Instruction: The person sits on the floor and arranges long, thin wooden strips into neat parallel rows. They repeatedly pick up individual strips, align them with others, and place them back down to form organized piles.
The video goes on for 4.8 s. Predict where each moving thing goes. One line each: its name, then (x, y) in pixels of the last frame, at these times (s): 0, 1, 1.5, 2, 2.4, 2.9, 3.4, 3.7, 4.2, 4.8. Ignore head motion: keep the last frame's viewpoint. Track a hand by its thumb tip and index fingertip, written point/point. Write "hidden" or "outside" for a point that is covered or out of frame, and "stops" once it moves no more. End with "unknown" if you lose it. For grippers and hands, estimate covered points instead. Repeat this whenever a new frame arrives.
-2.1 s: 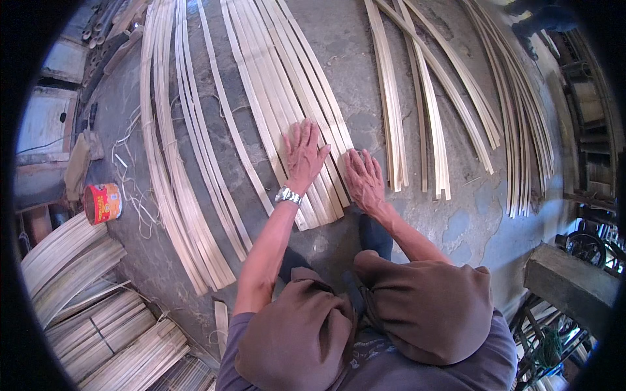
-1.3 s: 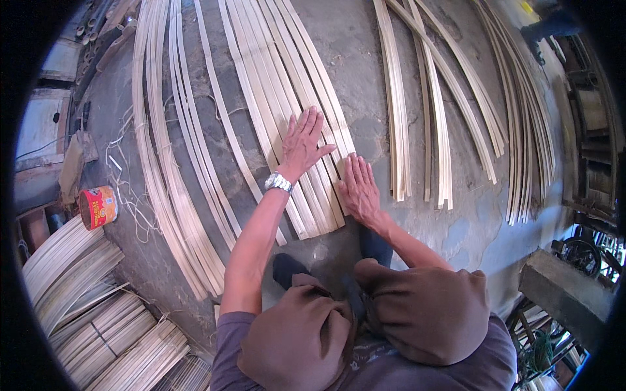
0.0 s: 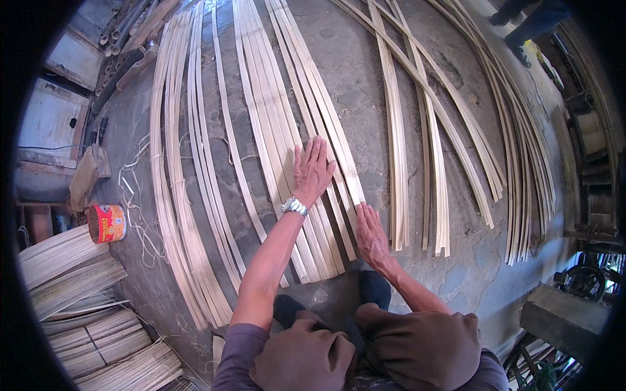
small bunch of pale wooden strips: (322, 115) (331, 124) (289, 119) stops
long thin wooden strip: (231, 139) (231, 139) (231, 139) (222, 145) (240, 136) (248, 128) (257, 118) (277, 122) (296, 118) (300, 116)
left hand: (332, 164)/(323, 140) (339, 164)/(329, 140) (266, 227)/(245, 218) (252, 223)/(245, 218) (272, 215)/(263, 207) (282, 214)/(269, 204) (295, 206)/(279, 194) (321, 193)/(301, 178) (326, 209)/(316, 193) (336, 234)/(326, 212)
right hand: (360, 228)/(361, 206) (363, 221)/(364, 204) (333, 238)/(328, 224) (313, 262)/(305, 250) (302, 272)/(297, 246) (300, 272)/(297, 243) (308, 263)/(310, 236) (332, 238)/(336, 218) (346, 237)/(349, 218) (349, 234)/(352, 217)

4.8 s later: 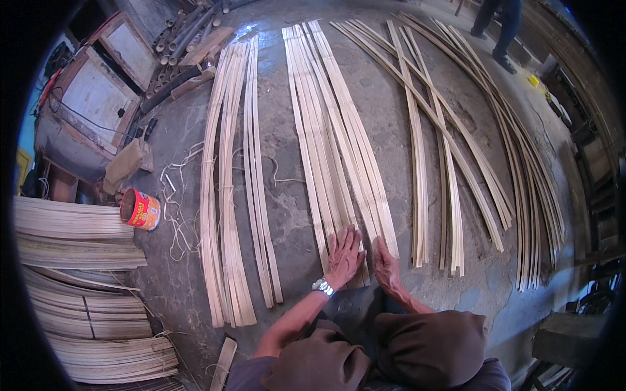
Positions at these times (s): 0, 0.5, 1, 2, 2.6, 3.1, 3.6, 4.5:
small bunch of pale wooden strips: (356, 139) (358, 138) (363, 138) (363, 139) (364, 141) (364, 148) (370, 168) (362, 155)
long thin wooden strip: hidden hidden hidden hidden (338, 153) (337, 159) (347, 175) (337, 167)
left hand: (363, 251)/(357, 232) (366, 234)/(361, 216) (376, 245)/(364, 219) (378, 247)/(368, 219) (362, 238)/(349, 221) (353, 238)/(343, 224) (364, 236)/(352, 222) (360, 228)/(355, 221)
right hand: (375, 251)/(379, 237) (377, 250)/(381, 238) (399, 239)/(403, 226) (394, 242)/(397, 229) (378, 247)/(381, 233) (372, 252)/(377, 235) (376, 254)/(378, 234) (373, 248)/(377, 234)

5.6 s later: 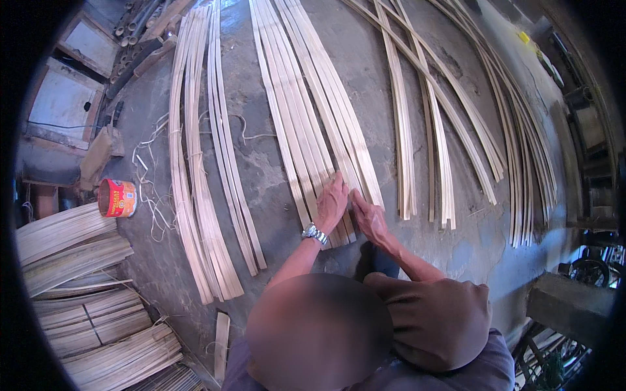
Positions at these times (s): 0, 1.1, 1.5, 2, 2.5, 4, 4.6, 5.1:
small bunch of pale wooden strips: (336, 103) (331, 87) stops
long thin wooden strip: (314, 117) (291, 112) (273, 118) (266, 117) stops
long thin wooden strip: (227, 129) (227, 129) (227, 129) (227, 129) (223, 138) (260, 116) (263, 122) (271, 107)
left hand: (345, 185)/(339, 172) (318, 173)/(309, 166) (293, 191)/(283, 184) (295, 194)/(283, 186) (261, 211)/(247, 208) (289, 192)/(276, 181) (291, 187)/(274, 177) (302, 175)/(289, 171)
right hand: (356, 205)/(356, 191) (335, 215)/(333, 195) (332, 229)/(327, 218) (331, 233)/(324, 223) (331, 233)/(324, 224) (333, 236)/(326, 226) (334, 237)/(328, 226) (330, 226)/(325, 213)

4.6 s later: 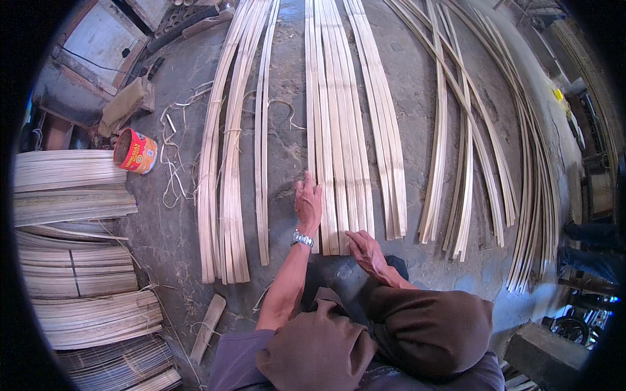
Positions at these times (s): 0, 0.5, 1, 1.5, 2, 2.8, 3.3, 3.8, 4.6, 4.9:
small bunch of pale wooden strips: (382, 108) (382, 108) (382, 108) (382, 108) (383, 103) (391, 103) (388, 102) (390, 108) (392, 118) (392, 119)
long thin wooden strip: (311, 117) (325, 105) (356, 109) (374, 110) (372, 111) hidden hidden hidden hidden hidden
left hand: (321, 187)/(305, 173) (336, 178)/(324, 171) (373, 203)/(367, 184) (369, 218)/(364, 193) (367, 213)/(362, 191) (390, 210)/(389, 187) (395, 223)/(398, 200) (396, 221)/(398, 198) (394, 221)/(392, 194) (394, 220)/(393, 195)
right hand: (352, 245)/(348, 233) (352, 233)/(349, 219) (380, 220)/(387, 204) (376, 221)/(386, 204) (375, 222)/(386, 205) (400, 208)/(409, 194) stops

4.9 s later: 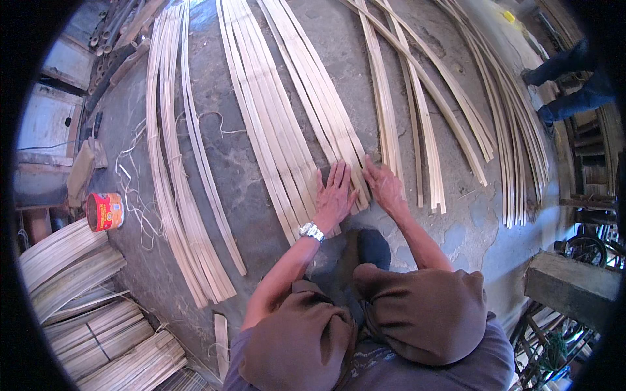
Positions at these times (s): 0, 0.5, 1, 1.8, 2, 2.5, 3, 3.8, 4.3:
small bunch of pale wooden strips: (321, 90) (322, 91) (312, 77) (307, 74) (313, 75) (313, 79) (319, 89) (317, 84) (312, 79)
long thin wooden strip: hidden hidden hidden (293, 85) (276, 92) (286, 94) (295, 105) (293, 99) (295, 93)
left hand: (356, 191)/(347, 166) (354, 190)/(348, 165) (346, 181)/(328, 161) (330, 166)/(324, 165) (312, 167)/(310, 163) (321, 168)/(311, 162) (327, 170)/(314, 161) (324, 169)/(312, 160) (330, 168)/(316, 159)
right hand: (364, 173)/(367, 158) (364, 173)/(370, 156) (363, 176)/(369, 155) (348, 180)/(354, 160) (346, 183)/(351, 163) (341, 189)/(347, 170) (338, 185)/(343, 163) (341, 184)/(339, 163) (338, 188)/(338, 169)

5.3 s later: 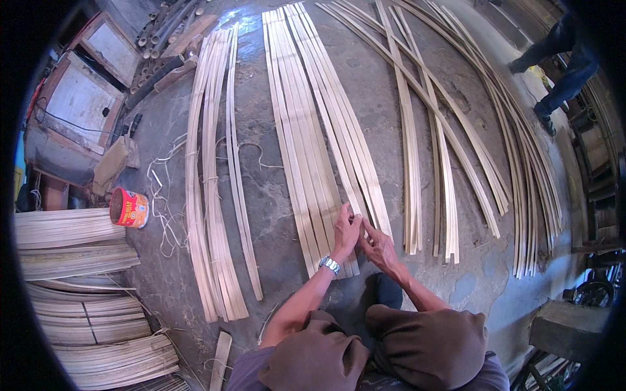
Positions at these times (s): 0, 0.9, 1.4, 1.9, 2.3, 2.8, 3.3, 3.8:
long thin wooden strip: (281, 142) (281, 142) (281, 143) (260, 152) stops
long thin wooden strip: (333, 135) (328, 131) (300, 136) hidden hidden hidden hidden hidden
long thin wooden strip: (289, 142) (289, 142) (289, 142) (282, 147) (284, 148) (285, 150) (283, 150) (258, 159)
left hand: (359, 215)/(347, 202) (307, 213)/(293, 203) (299, 209)/(291, 206) (271, 208)/(265, 206) (300, 206)/(285, 197) (304, 209)/(290, 200) (299, 208)/(284, 198) (271, 219)/(258, 210)
right hand: (360, 238)/(365, 216) (360, 240)/(362, 222) (327, 246)/(329, 227) (307, 260)/(311, 237) (305, 264)/(308, 240) (313, 266)/(312, 241) (309, 269)/(309, 242) (314, 274)/(310, 262)

